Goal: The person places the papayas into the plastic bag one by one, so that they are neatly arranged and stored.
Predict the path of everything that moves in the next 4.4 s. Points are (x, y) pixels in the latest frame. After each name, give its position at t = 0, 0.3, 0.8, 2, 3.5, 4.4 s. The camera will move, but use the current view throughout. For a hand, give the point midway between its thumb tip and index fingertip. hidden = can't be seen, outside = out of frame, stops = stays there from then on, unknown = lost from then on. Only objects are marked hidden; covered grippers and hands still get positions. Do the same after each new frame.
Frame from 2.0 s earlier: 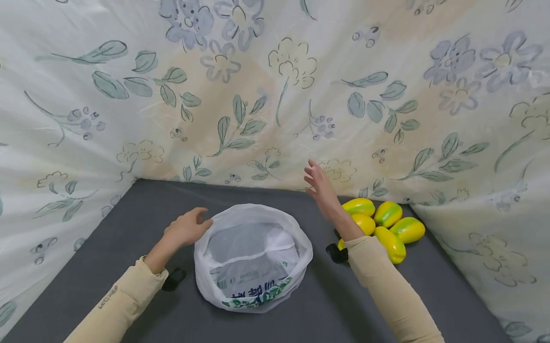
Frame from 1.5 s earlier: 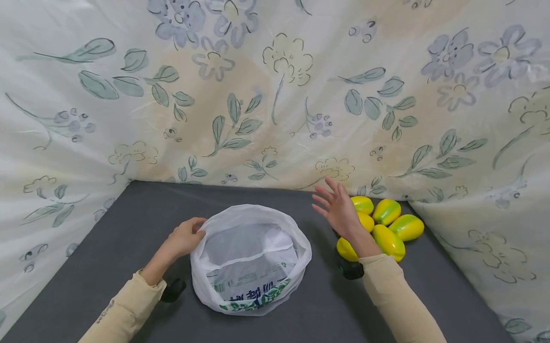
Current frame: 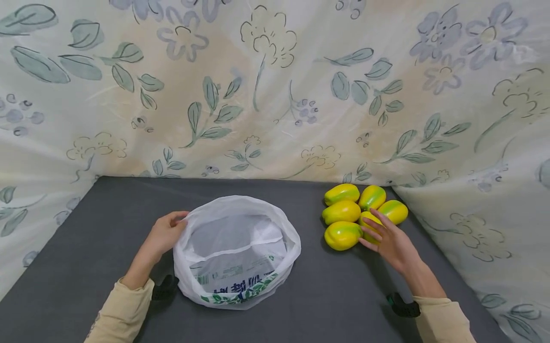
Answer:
yellow-green papaya: (342, 235) (342, 235) (342, 235) (340, 237) (344, 236) (322, 217)
right hand: (377, 213) (375, 221) (370, 232) (359, 230) (360, 230) (341, 210)

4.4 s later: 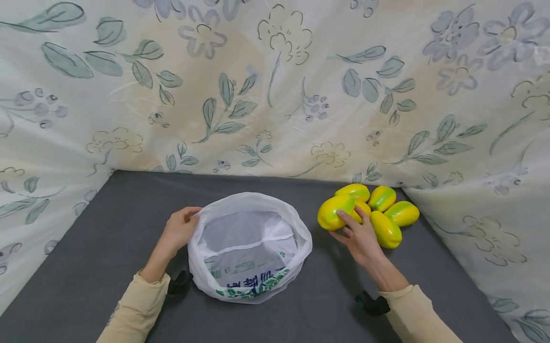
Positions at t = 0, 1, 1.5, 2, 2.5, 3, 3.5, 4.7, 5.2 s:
yellow-green papaya: (336, 212) (279, 202) (252, 208) (236, 212) (226, 218) (223, 223) stops
right hand: (351, 208) (291, 196) (263, 201) (245, 203) (235, 208) (231, 213) (232, 215) (250, 200) (267, 186)

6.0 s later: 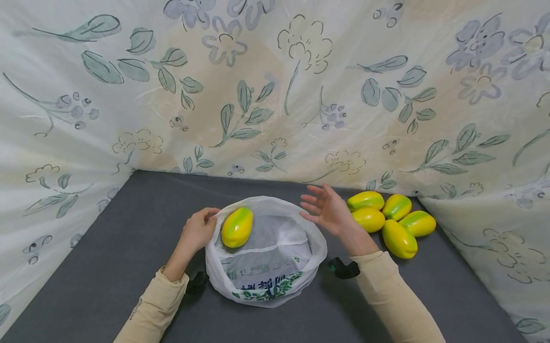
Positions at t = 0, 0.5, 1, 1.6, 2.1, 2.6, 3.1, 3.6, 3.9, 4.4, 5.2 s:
right hand: (317, 185) (333, 187) (354, 191) (370, 195) (386, 201) (400, 208) (413, 214) (429, 223) (436, 228) (442, 238) (429, 242)

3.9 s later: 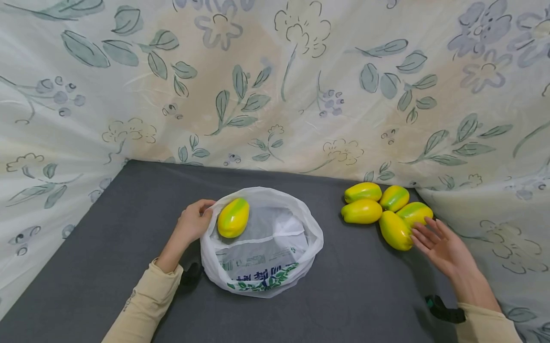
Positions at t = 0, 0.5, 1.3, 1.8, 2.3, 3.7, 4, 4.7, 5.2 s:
right hand: (433, 219) (439, 229) (425, 233) (419, 230) (409, 225) (412, 226) (412, 224) (413, 222) (417, 219)

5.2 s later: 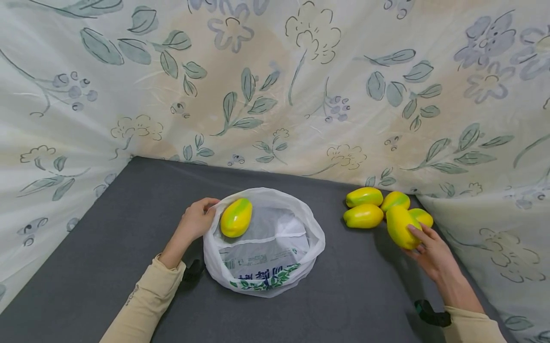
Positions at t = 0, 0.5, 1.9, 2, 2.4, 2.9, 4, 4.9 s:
yellow-green papaya: (403, 228) (398, 221) (367, 216) (366, 216) (361, 216) (354, 214) (338, 214) (322, 214)
right hand: (418, 224) (411, 218) (380, 209) (379, 209) (375, 209) (367, 210) (350, 209) (332, 208)

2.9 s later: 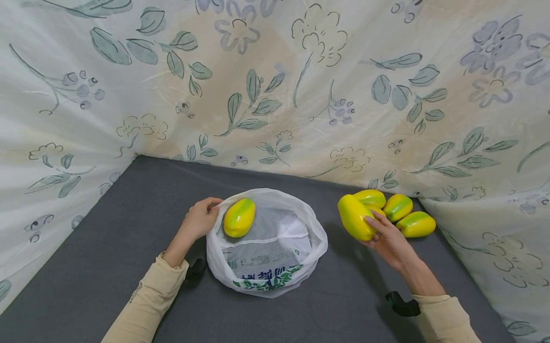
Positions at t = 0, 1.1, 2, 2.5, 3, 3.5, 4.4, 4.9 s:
yellow-green papaya: (357, 217) (341, 216) (325, 216) (316, 220) (308, 221) (299, 224) (281, 233) (270, 240)
right hand: (370, 213) (354, 211) (336, 211) (326, 214) (319, 216) (309, 218) (290, 227) (279, 233)

